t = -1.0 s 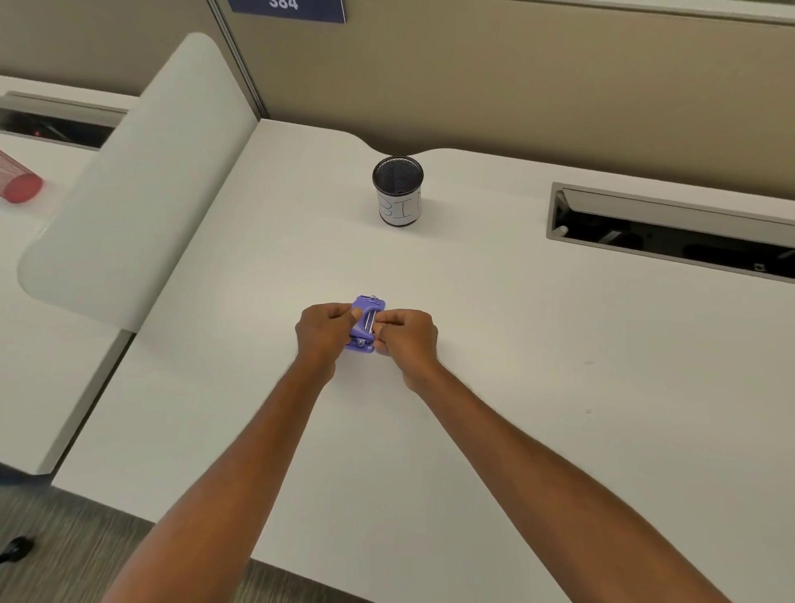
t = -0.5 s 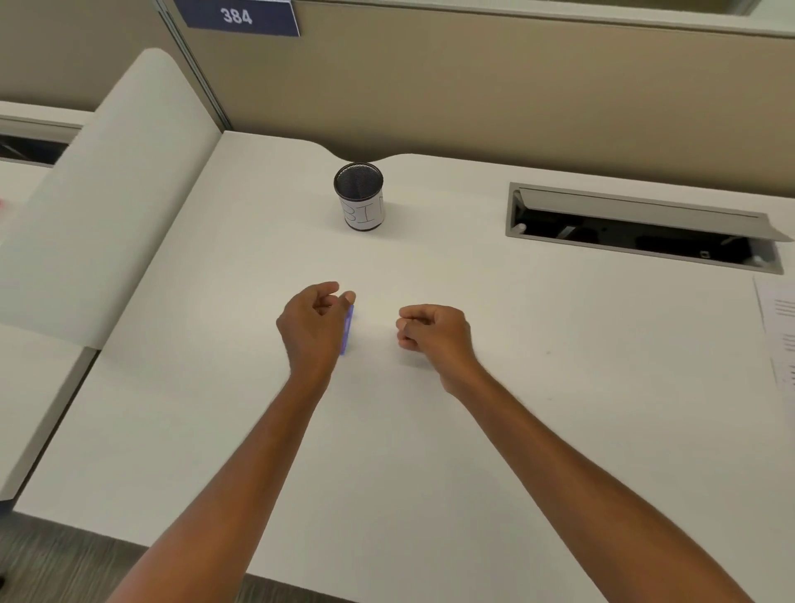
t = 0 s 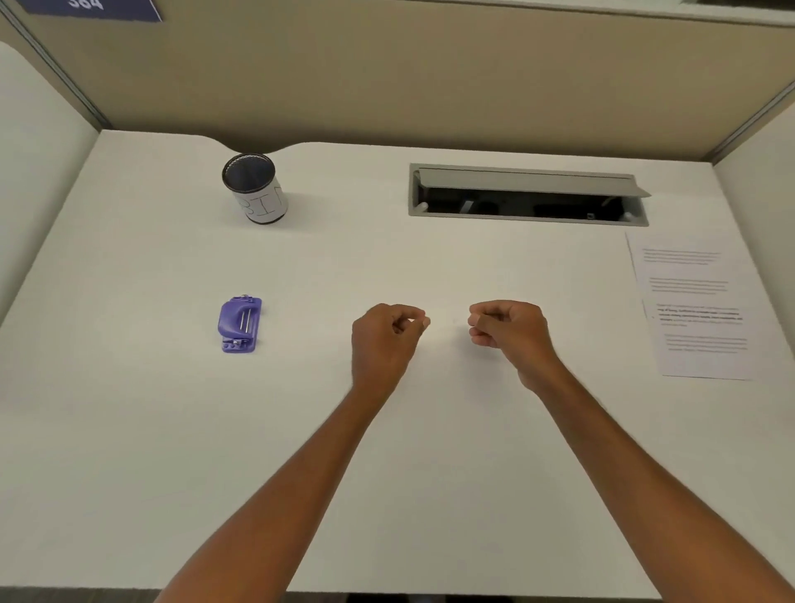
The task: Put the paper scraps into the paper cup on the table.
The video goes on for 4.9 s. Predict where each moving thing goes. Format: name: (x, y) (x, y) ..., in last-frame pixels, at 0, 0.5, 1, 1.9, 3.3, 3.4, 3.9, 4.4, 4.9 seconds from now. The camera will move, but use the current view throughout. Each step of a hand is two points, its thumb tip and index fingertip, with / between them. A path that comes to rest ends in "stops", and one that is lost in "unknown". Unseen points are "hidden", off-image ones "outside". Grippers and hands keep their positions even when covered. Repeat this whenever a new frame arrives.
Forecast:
left hand: (421, 320)/(423, 318) (457, 362)/(465, 353) (452, 357)/(460, 359) (417, 330)/(426, 335) (412, 333)/(422, 335) (411, 330)/(420, 332) (363, 268)/(370, 271) (241, 167)/(253, 177) (225, 163)/(231, 171)
right hand: (477, 321)/(474, 317) (508, 351)/(504, 346) (509, 351)/(505, 345) (462, 316)/(464, 328) (496, 302)/(502, 311) (496, 300)/(505, 303) (420, 259)/(429, 264) (277, 166)/(287, 170) (250, 161)/(258, 161)

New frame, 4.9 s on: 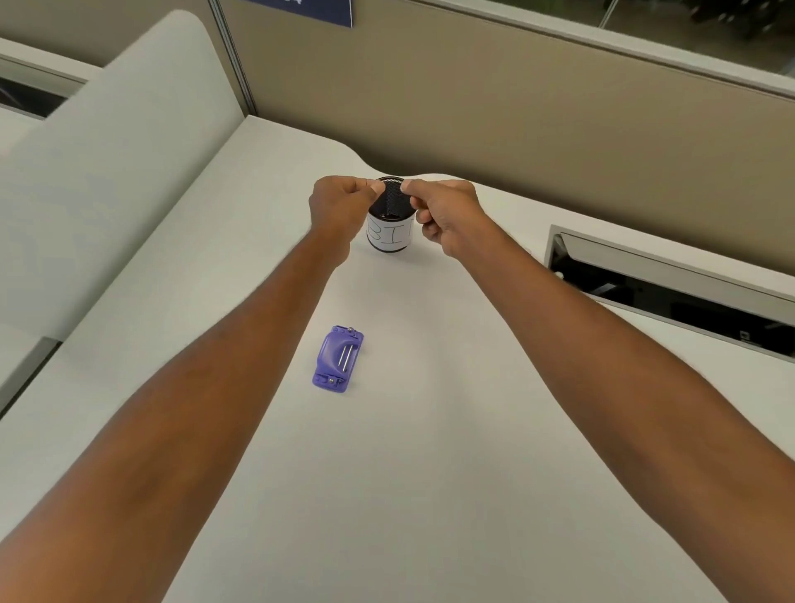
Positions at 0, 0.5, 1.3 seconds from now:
right hand: (405, 192)/(415, 195) (400, 190)/(410, 195) (466, 187)/(463, 189)

